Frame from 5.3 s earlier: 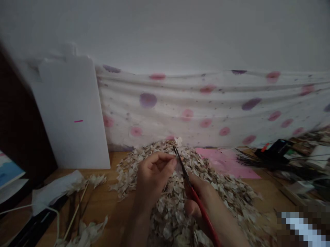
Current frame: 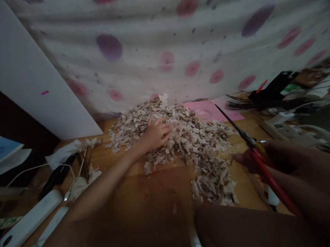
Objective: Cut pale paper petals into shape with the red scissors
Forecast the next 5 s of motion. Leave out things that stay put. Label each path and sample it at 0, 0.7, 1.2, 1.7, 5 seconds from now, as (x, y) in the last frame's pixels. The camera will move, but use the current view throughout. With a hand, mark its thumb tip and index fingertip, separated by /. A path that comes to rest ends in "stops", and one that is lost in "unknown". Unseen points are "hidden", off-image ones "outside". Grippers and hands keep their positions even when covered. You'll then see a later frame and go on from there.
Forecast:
red and yellow handled scissors: hidden (308, 190) (270, 225) (268, 219) hidden
pile of pale paper petals: (173, 137) (163, 139) (162, 135) (168, 133) (157, 138)
white paper sheet: (62, 155) (62, 155) (62, 155) (62, 155) (33, 157)
left hand: (170, 135)/(173, 131) (223, 216)/(240, 202) (216, 194)/(223, 172) (202, 141)/(200, 119) (31, 142)/(28, 141)

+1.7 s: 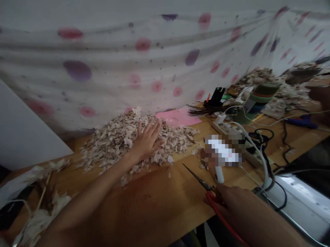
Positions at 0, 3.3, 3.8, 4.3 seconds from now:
red and yellow handled scissors: (211, 193) hidden (143, 193) (143, 193)
pile of pale paper petals: (137, 141) (123, 148) stops
white paper sheet: (18, 185) outside (9, 228) (60, 224)
left hand: (165, 143)/(163, 126) outside (40, 196)/(69, 181) (75, 194)/(96, 176)

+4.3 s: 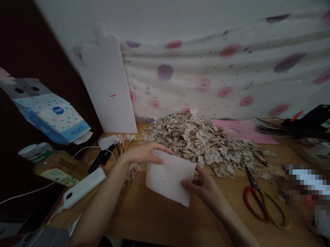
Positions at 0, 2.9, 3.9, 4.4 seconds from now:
white paper sheet: (170, 178) (112, 119) (185, 193) (187, 191)
left hand: (164, 163)/(174, 156) (114, 120)/(116, 114) (178, 180)/(181, 178) (192, 200)/(189, 181)
right hand: (181, 179)/(182, 168) (177, 181)/(177, 188) (192, 179)/(196, 175) (198, 190)/(191, 175)

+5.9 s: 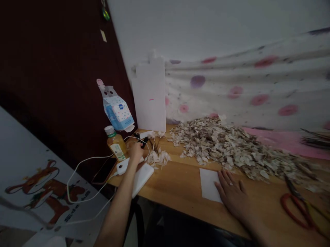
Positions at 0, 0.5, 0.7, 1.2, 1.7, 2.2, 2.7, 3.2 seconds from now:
black marker with pink end: (144, 143) (144, 143) (144, 143) (143, 144) (149, 138) (233, 179) (237, 189) (235, 189)
black marker cap: hidden hidden hidden hidden hidden (223, 186) (227, 195) (228, 187)
left hand: (147, 148)/(144, 145) (142, 145)/(139, 143) (141, 146)/(138, 144) (143, 143)/(141, 140) (143, 147)/(146, 146) (222, 190)/(229, 174) (233, 194)/(229, 203) (234, 187)/(225, 191)
right hand: (218, 183)/(219, 173) (217, 183)/(218, 173) (217, 183)/(218, 173) (217, 183)/(218, 173) (224, 180)/(225, 173) (232, 173)/(225, 168) (258, 163)/(258, 177) (246, 167)/(251, 184)

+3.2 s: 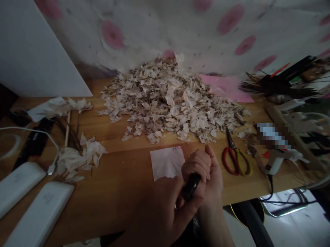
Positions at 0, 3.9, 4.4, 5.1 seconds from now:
white paper sheet: (168, 164) (168, 164) (168, 164) (173, 157)
black marker with pink end: (193, 184) hidden (219, 151) (226, 160)
black marker cap: (186, 195) hidden (157, 183) (152, 154)
left hand: (195, 196)/(183, 205) (192, 196)/(184, 175) (176, 176)/(175, 174) (165, 159)/(163, 146)

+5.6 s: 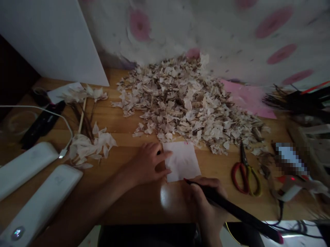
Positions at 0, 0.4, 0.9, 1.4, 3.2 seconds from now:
black marker with pink end: (229, 208) (210, 211) (202, 207) (197, 211) (209, 209)
right hand: (191, 181)/(197, 186) (181, 176)/(180, 188) (173, 174)/(176, 187) (170, 174)/(172, 185) (177, 176)/(178, 189)

